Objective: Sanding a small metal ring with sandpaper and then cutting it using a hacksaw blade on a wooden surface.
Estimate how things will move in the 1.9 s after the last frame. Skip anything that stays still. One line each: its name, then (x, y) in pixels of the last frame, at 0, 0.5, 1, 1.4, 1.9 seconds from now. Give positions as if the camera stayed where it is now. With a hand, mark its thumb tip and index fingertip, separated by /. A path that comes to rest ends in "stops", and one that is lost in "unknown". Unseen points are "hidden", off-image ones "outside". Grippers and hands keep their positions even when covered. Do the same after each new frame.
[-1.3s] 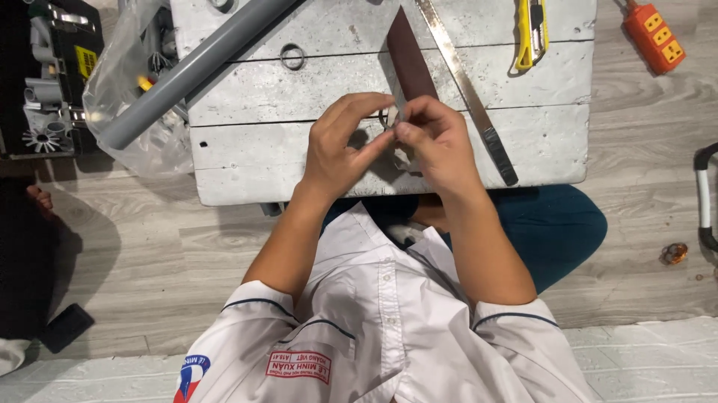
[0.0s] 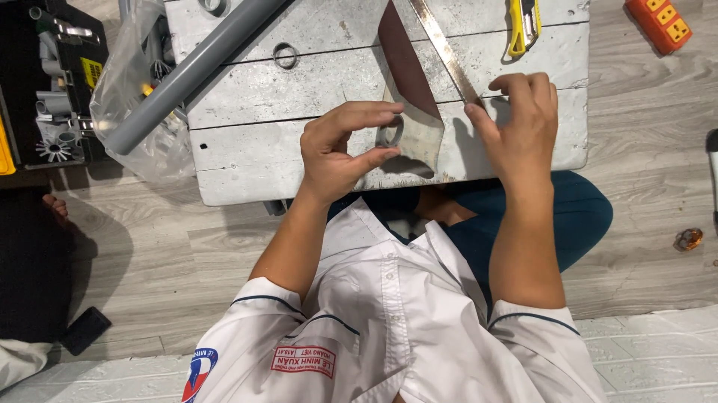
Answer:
small grey ring: (390, 132) (383, 125) (330, 120) (336, 124) (361, 109)
reddish-brown sandpaper strip: (412, 90) (412, 90) (412, 90) (396, 88) (362, 72)
left hand: (401, 155)/(387, 120) (393, 139)/(384, 114) (339, 134)/(332, 111) (339, 139)/(338, 113) (361, 132)/(360, 99)
right hand: (466, 108)/(491, 89) (459, 119)/(479, 99) (455, 123)/(475, 103) (420, 132)/(425, 104) (423, 113)/(438, 96)

